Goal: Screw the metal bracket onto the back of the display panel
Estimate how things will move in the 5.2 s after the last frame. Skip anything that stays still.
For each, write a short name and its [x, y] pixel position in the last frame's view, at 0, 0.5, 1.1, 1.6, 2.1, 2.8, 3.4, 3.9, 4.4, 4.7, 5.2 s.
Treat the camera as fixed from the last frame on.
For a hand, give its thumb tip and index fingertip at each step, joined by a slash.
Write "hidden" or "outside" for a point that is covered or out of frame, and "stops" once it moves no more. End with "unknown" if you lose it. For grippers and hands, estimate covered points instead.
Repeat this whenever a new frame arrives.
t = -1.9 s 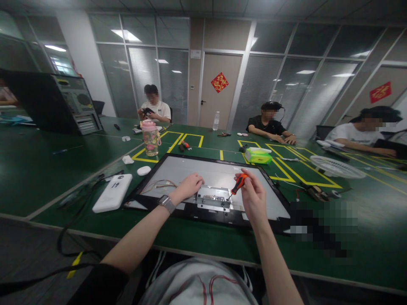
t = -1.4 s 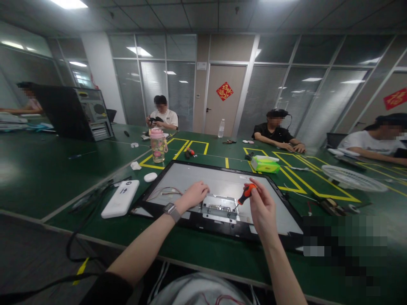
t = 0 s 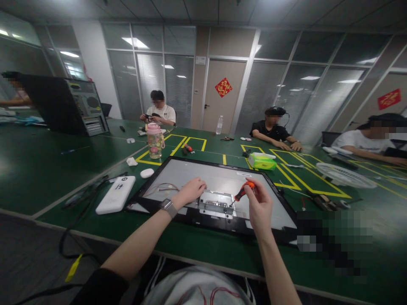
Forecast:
right hand: [246, 186]/[245, 179] [251, 186]/[247, 176] [245, 186]/[246, 178] [247, 186]/[246, 184] [251, 185]/[248, 183] [254, 184]/[248, 177] [251, 185]/[248, 180] [249, 185]/[245, 177] [245, 186]/[246, 179] [246, 185]/[245, 177] [252, 185]/[247, 180]

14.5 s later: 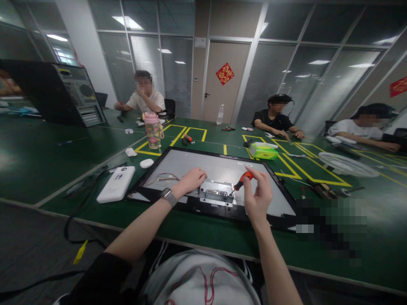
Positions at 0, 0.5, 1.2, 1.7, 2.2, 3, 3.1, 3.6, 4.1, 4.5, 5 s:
right hand: [246, 179]/[246, 168] [242, 179]/[244, 169] [248, 179]/[247, 167] [245, 177]/[245, 171] [254, 176]/[249, 166] [244, 178]/[248, 168] [245, 178]/[249, 168] [248, 177]/[249, 168] [242, 179]/[243, 167] stops

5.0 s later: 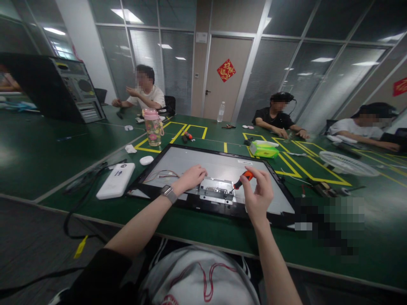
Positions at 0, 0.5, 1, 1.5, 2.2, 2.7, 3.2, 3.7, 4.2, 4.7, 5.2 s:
right hand: [243, 177]/[245, 167] [245, 177]/[247, 167] [246, 176]/[249, 164] [245, 177]/[247, 164] [247, 177]/[248, 162] [245, 177]/[247, 162] [247, 176]/[249, 161] [251, 177]/[250, 163] [252, 176]/[249, 164] [250, 175]/[249, 168] [253, 177]/[253, 164]

